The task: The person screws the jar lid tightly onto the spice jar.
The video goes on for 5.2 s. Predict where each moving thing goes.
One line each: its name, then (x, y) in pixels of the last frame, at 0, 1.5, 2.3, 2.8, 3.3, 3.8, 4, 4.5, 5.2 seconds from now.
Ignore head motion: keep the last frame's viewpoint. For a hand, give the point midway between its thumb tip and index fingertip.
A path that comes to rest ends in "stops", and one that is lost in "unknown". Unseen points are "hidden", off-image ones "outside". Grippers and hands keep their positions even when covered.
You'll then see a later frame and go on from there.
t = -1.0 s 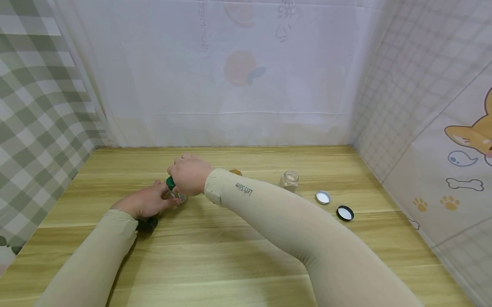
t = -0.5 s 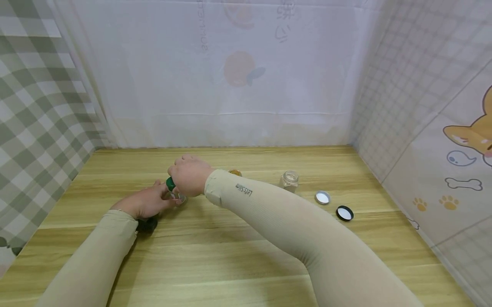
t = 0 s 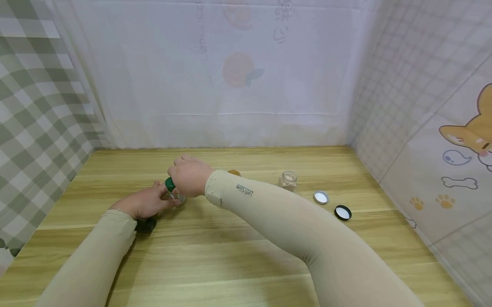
left hand: (185, 193) (187, 198) (187, 198) (185, 197) (175, 167) (202, 160) (216, 165) (232, 178) (237, 181)
right hand: (177, 186) (240, 137) (316, 149) (329, 177) (332, 188) (332, 193) stops

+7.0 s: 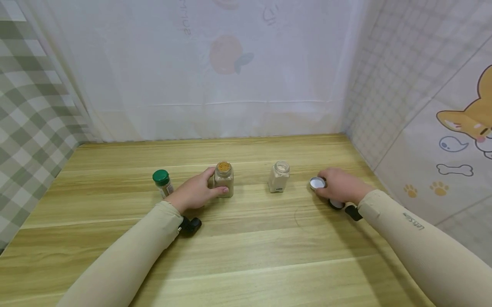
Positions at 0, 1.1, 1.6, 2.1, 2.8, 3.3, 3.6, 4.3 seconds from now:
silver metal jar lid: (317, 182) (310, 165) (302, 156) (287, 153) (266, 153) (255, 156) (250, 158) (240, 163)
right hand: (323, 189) (319, 172) (310, 165) (295, 161) (274, 161) (263, 163) (258, 166) (249, 171)

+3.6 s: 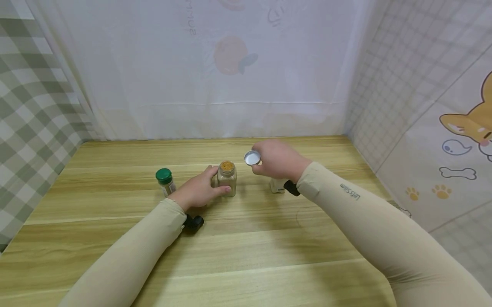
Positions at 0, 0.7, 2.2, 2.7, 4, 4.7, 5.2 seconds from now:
silver metal jar lid: (253, 158) (242, 163) (240, 161) (238, 160) (229, 163) stops
right hand: (261, 166) (251, 171) (245, 166) (242, 165) (233, 167) stops

